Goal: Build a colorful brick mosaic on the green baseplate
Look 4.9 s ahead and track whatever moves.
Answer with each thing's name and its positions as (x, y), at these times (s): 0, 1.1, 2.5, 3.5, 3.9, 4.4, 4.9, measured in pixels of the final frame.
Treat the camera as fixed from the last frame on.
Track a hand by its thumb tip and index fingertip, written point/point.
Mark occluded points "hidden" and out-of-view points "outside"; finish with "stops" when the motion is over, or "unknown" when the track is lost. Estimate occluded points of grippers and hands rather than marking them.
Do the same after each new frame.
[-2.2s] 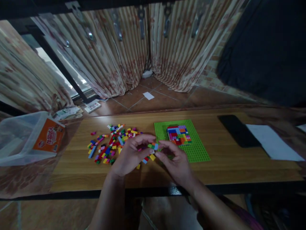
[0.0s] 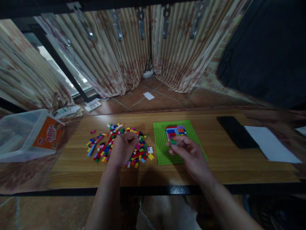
dark green brick: (173, 142) (203, 132) (200, 134) (194, 135) (169, 154) (152, 166) (149, 163)
left hand: (138, 140)/(139, 142) (169, 140)/(171, 139) (166, 136)/(168, 134) (171, 137)/(169, 136) (159, 131)/(161, 134) (134, 151)/(137, 150) (138, 155)/(144, 154)
right hand: (172, 145)/(174, 142) (203, 134)/(204, 134) (201, 135)/(201, 135) (196, 138)/(195, 133) (168, 158)/(167, 153) (154, 168)/(149, 167) (153, 165)/(147, 163)

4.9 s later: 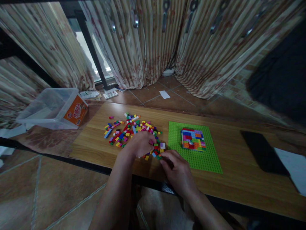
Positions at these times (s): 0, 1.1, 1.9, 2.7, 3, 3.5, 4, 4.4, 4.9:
pale lilac brick: (163, 146) (163, 146) hidden (174, 145) (181, 148) (177, 149) (169, 149) (166, 146) (166, 149)
left hand: (150, 147)/(156, 148) (152, 136)/(159, 133) (160, 146)/(164, 147) (174, 148)/(179, 138) (180, 151)/(183, 144) (171, 146)/(175, 141) (130, 126)/(131, 126) (126, 128)/(126, 124) (129, 126)/(131, 126)
right hand: (163, 160)/(159, 157) (169, 159)/(164, 161) (170, 159)/(165, 160) (179, 150)/(178, 145) (181, 151)/(178, 150) (177, 151)/(176, 147) (169, 151)/(168, 148) (167, 148)/(166, 146) (167, 150)/(163, 147)

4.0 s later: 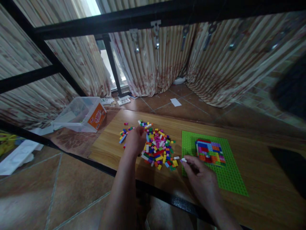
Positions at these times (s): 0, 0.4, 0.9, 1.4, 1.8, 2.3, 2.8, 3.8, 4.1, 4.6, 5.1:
small green and yellow brick piece: hidden hidden hidden hidden (185, 154) (191, 156) (194, 157) hidden hidden hidden hidden
left hand: (144, 133)/(145, 132) (140, 135)/(140, 131) (143, 133)/(144, 133) (167, 143)/(167, 144) (184, 155)/(185, 155) (190, 157)/(190, 158) (187, 148)/(186, 150) (151, 132)/(154, 131) (149, 142)/(151, 142) (157, 143)/(156, 146) (189, 154)/(191, 155)
right hand: (184, 162)/(182, 159) (181, 159)/(180, 156) (181, 160)/(177, 157) (184, 159)/(180, 153) (187, 159)/(183, 153) (189, 161)/(186, 156) (197, 160)/(192, 156) (184, 162)/(180, 159) (184, 162)/(180, 160) (184, 162)/(179, 161) (201, 158)/(197, 153)

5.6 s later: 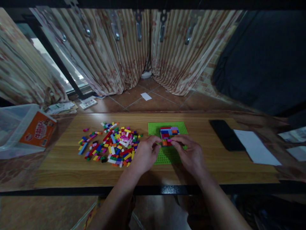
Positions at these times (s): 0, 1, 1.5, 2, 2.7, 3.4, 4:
left hand: (158, 147)/(162, 145) (157, 147)/(161, 146) (157, 148)/(161, 147) (131, 136)/(135, 136) (125, 149)/(128, 146) (123, 142)/(129, 141) (69, 149)/(70, 143)
right hand: (172, 142)/(169, 141) (170, 138)/(170, 136) (171, 138)/(171, 137) (183, 134)/(183, 132) (178, 136)/(181, 134) stops

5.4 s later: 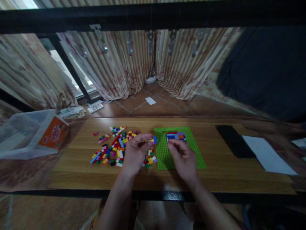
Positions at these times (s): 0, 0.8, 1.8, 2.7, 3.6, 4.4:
dark blue brick: (155, 139) (165, 147) (182, 145) (176, 145) stops
small yellow brick: (152, 141) (160, 146) hidden hidden hidden hidden
left hand: (155, 142)/(153, 137) (161, 147)/(158, 143) (152, 145)/(155, 143) (168, 154)/(171, 150) (172, 155)/(176, 150) (171, 155)/(175, 150)
right hand: (170, 146)/(168, 143) (164, 148)/(164, 148) (184, 146)/(181, 140) (180, 146)/(178, 146) (180, 148)/(176, 148) (179, 147)/(173, 146)

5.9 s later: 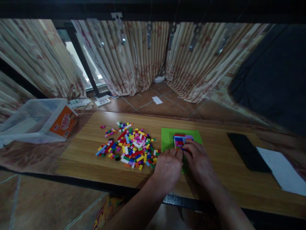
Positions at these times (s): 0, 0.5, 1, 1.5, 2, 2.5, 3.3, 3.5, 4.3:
dark green brick: hidden hidden hidden hidden hidden hidden (153, 167) (153, 165) (167, 157)
left hand: (180, 161)/(181, 155) (180, 163)/(182, 155) (181, 163)/(182, 155) (180, 162)/(181, 151) (180, 163)/(183, 151) (181, 163)/(183, 152) (146, 133)/(148, 132) (145, 133)/(148, 132) (157, 160)/(161, 158)
right hand: (184, 151)/(182, 150) (185, 151)/(181, 150) (184, 150)/(182, 151) (189, 148)/(189, 145) (188, 147)/(188, 146) (190, 147)/(189, 145) (151, 171)/(153, 164) (154, 167)/(151, 163) (169, 158)/(167, 155)

